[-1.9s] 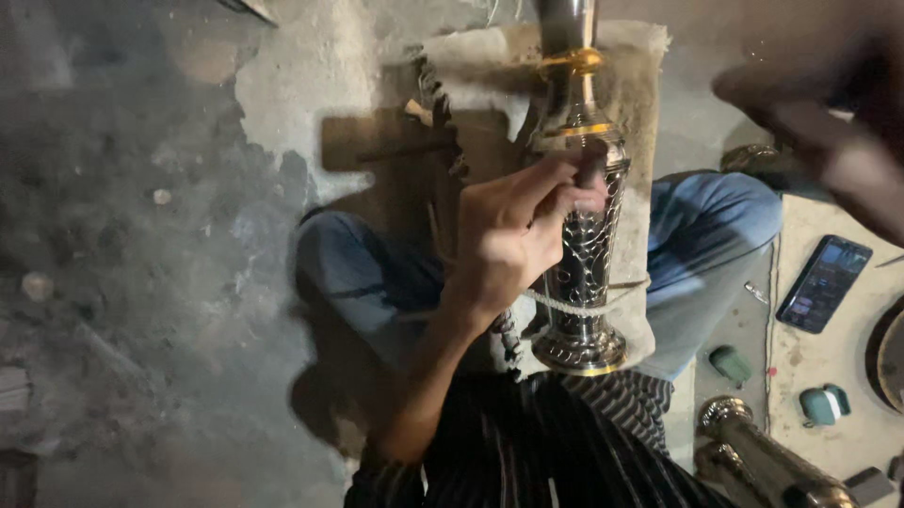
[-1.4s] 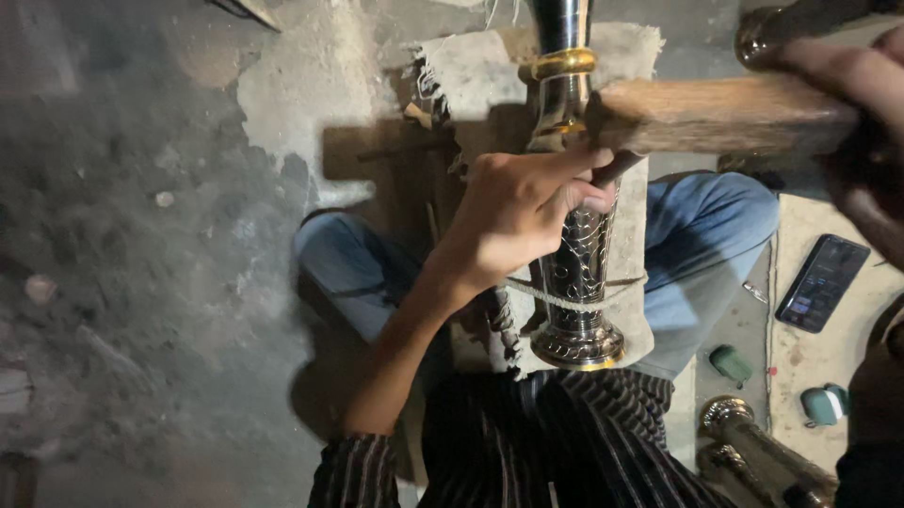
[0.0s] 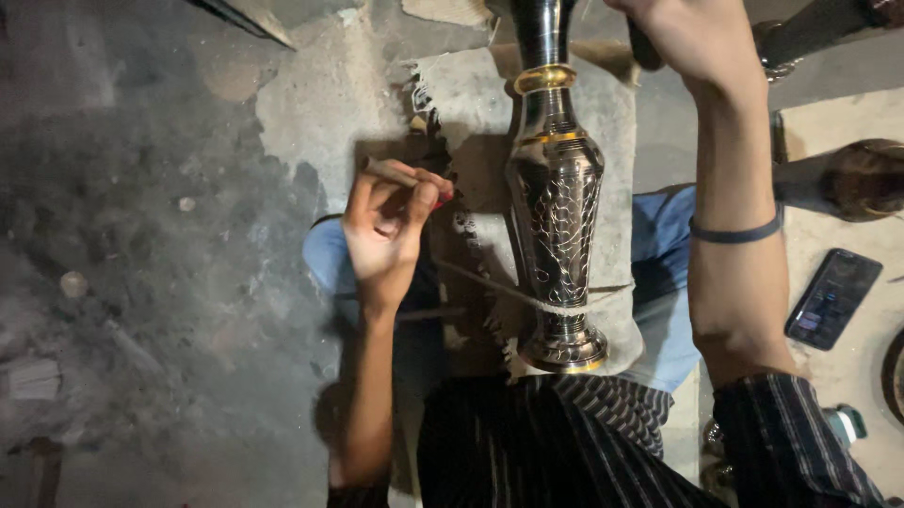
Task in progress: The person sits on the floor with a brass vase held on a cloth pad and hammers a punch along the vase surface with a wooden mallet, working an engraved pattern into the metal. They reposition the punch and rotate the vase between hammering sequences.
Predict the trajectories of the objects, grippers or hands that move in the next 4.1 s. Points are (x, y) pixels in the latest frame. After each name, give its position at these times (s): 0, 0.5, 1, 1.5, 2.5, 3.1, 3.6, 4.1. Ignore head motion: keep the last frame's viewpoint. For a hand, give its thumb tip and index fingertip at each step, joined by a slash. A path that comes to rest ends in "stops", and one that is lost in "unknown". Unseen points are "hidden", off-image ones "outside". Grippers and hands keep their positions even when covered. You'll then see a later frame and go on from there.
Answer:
metal punch: (403, 178) (463, 161) (533, 170) (663, 215) (618, 175) (556, 180) (569, 176) (624, 182)
wooden mallet stick: (643, 42) (665, 42) (695, 42) (795, 193) (713, 122) (647, 75) (669, 121) (818, 191)
left hand: (430, 183)/(416, 178) (499, 197)/(482, 183) (551, 197)/(553, 170) (624, 210)/(684, 199) (600, 182)/(626, 159) (566, 197)/(563, 169) (571, 198)/(566, 165) (589, 193)/(652, 163)

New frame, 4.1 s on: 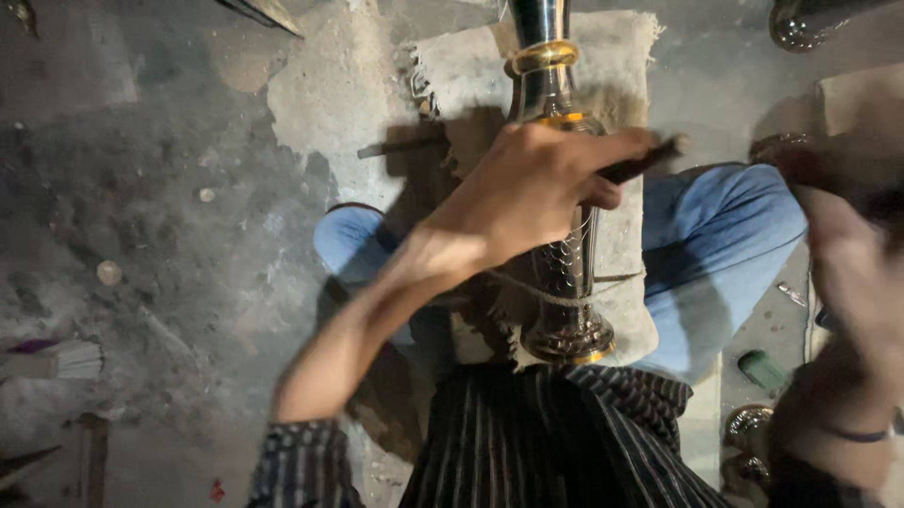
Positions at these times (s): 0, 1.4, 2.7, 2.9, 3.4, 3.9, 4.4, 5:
metal punch: (636, 164) (680, 234) (646, 187) (618, 168) (567, 158) (535, 176) (525, 193) (539, 172)
wooden mallet stick: (855, 169) (779, 253) (822, 189) (760, 142) (633, 38) (471, 24) (495, 152) (774, 125)
left hand: (598, 176)/(665, 143) (652, 218)/(704, 215) (609, 189)/(630, 182) (595, 191)/(624, 160) (564, 168)/(568, 157) (542, 189)/(548, 177) (552, 195)/(546, 192) (562, 191)/(558, 181)
right hand: (785, 186)/(779, 176) (708, 248)/(773, 225) (775, 211)/(828, 158) (783, 197)/(772, 103) (707, 104)/(669, 8) (623, 86)/(542, 31) (552, 148)/(476, 102) (703, 176)/(763, 149)

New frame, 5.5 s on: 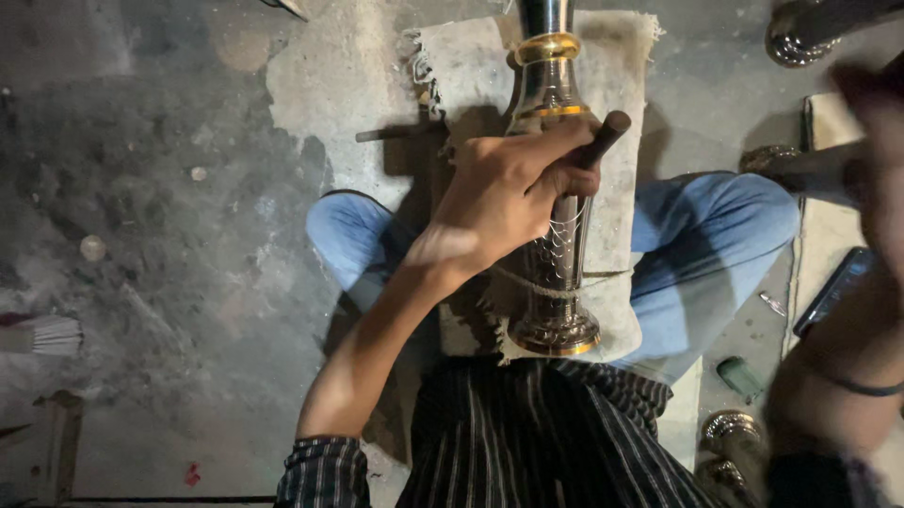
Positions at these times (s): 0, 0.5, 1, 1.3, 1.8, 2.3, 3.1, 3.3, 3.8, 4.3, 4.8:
metal punch: (599, 144) (604, 154) (610, 165) (630, 171) (658, 204) (661, 231) (521, 6) (524, 13) (582, 67) (675, 202) (670, 217)
wooden mallet stick: (873, 92) (817, 85) (727, 125) (861, 140) (837, 249) (770, 288) (683, 101) (664, 98) (756, 236) (818, 207) (759, 240)
left hand: (581, 170)/(601, 133) (576, 176)/(600, 141) (580, 180)/(620, 140) (596, 191)/(633, 159) (607, 195)/(687, 176) (613, 208)/(703, 212) outside outside (610, 114)/(610, 84) (618, 210)/(710, 183) (634, 202)/(707, 198)
right hand: (766, 147)/(803, 99) (758, 145)/(764, 134) (757, 168)/(744, 125) (770, 175)/(788, 149) (767, 240)/(866, 208) (717, 270)/(804, 252) (610, 178)/(677, 148) (597, 161)/(658, 136) (639, 220)/(688, 194) (714, 222)/(785, 207) (732, 241)/(852, 234)

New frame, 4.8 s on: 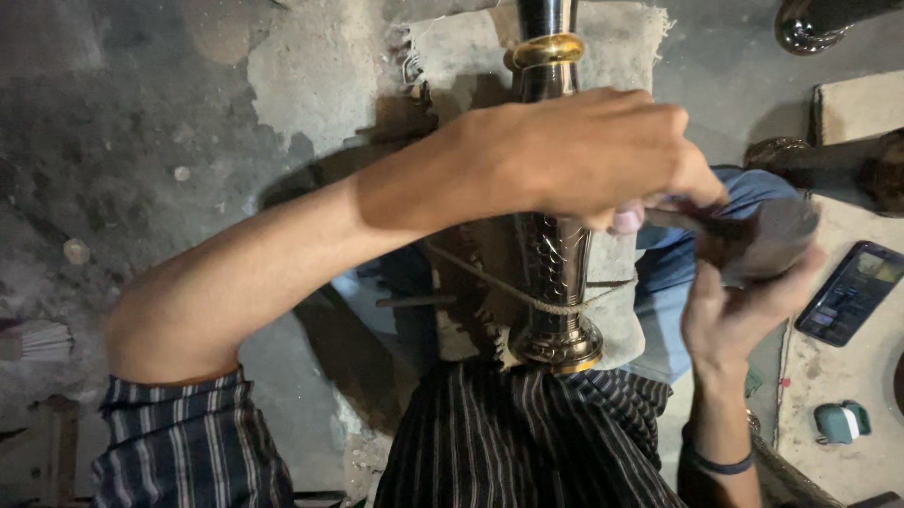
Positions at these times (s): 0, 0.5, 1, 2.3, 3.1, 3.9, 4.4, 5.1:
metal punch: (675, 220) (684, 203) (656, 174) (546, 169) (575, 167) (610, 155) (648, 174) (657, 230)
wooden mallet stick: (766, 240) (832, 235) (803, 136) (840, 36) (681, 107) (729, 106) (828, 153) (808, 262)
left hand: (637, 204)/(714, 200) (631, 187)/(737, 162) (600, 171)/(673, 154) (550, 182)/(547, 155) (570, 182)/(580, 156) (577, 177)/(604, 138) (601, 193)/(643, 166) (601, 206)/(662, 214)
right hand: (737, 242)/(862, 234) (764, 226)/(876, 192) (783, 199)/(847, 142) (771, 112)/(750, 75) (791, 146)/(758, 60) (784, 169)/(775, 71) (762, 195)/(808, 148) (731, 211)/(850, 206)

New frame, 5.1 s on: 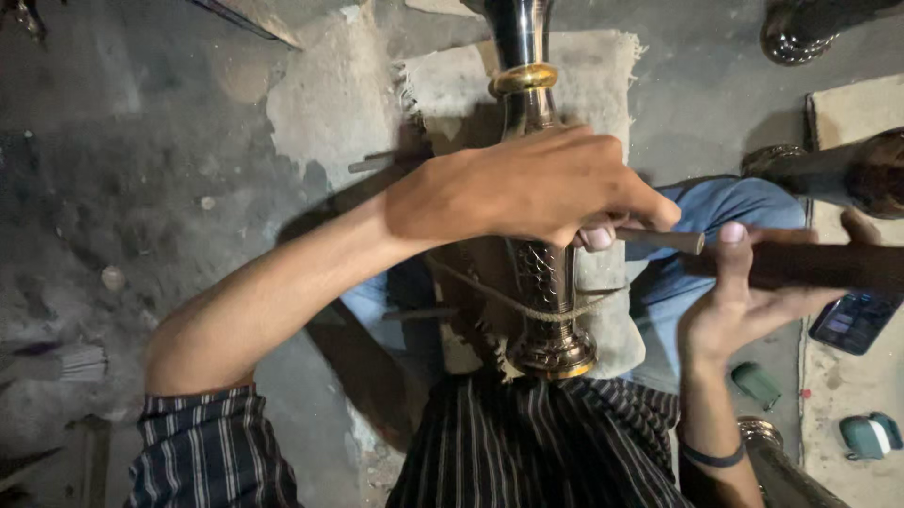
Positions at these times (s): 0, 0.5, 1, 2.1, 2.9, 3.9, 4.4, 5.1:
metal punch: (650, 238) (654, 252) (520, 167) (536, 204) (608, 180) (645, 251) (560, 192) (558, 191)
wooden mallet stick: (805, 265) (749, 267) (728, 216) (582, 159) (829, 101) (809, 291) (766, 262) (675, 118)
left hand: (596, 217)/(654, 223) (628, 233)/(664, 245) (552, 194)/(540, 185) (552, 206)/(554, 203) (576, 200)/(599, 179) (589, 231)/(665, 238) (554, 203)/(572, 188) (557, 205)/(561, 160)
right hand: (725, 218)/(842, 208) (704, 239)/(781, 220) (681, 209)/(711, 173) (642, 128)/(569, 92) (756, 148)/(745, 118) (744, 253)/(887, 258) (708, 229)/(748, 224) (729, 137)/(728, 110)

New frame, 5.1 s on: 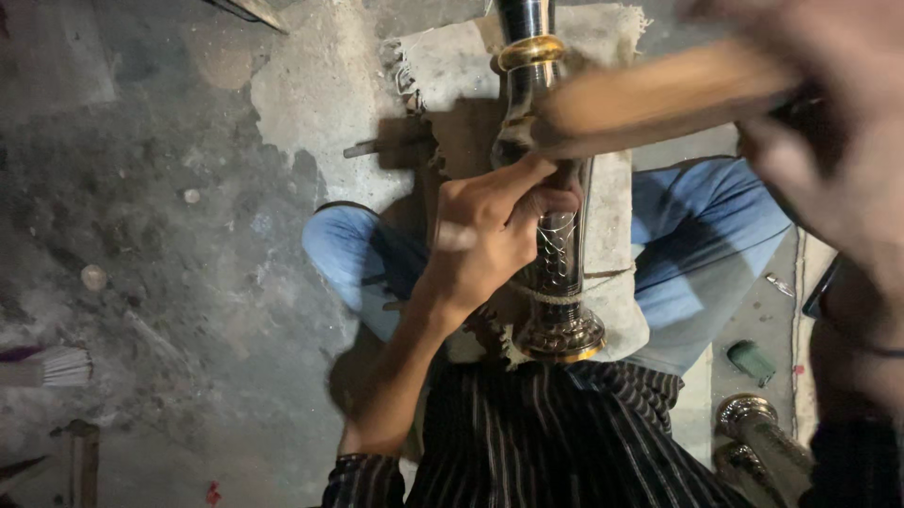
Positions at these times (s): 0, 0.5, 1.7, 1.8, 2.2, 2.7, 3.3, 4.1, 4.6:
metal punch: (562, 172) (541, 192) (432, 128) (488, 125) (669, 195) (670, 242) (669, 218) (639, 169) (614, 139)
wooden mallet stick: (678, 96) (590, 139) (753, 109) (742, 143) (702, 216) (768, 248) (742, 250) (746, 170) (804, 77)
left hand: (561, 187)/(566, 140) (526, 200)/(548, 195) (475, 154)/(449, 127) (536, 166)/(535, 144) (637, 208)/(709, 171) (612, 227)/(676, 234) (620, 205)/(709, 196) (576, 166)/(659, 143) (572, 158)/(629, 115)
right hand: (732, 114)/(732, 86) (711, 117)/(627, 60) (687, 130)/(749, 82) (678, 166)/(731, 132) (653, 217)/(688, 199) (685, 229)/(746, 217) (679, 237)/(762, 227) (732, 193)/(847, 132) (786, 143)/(799, 86)

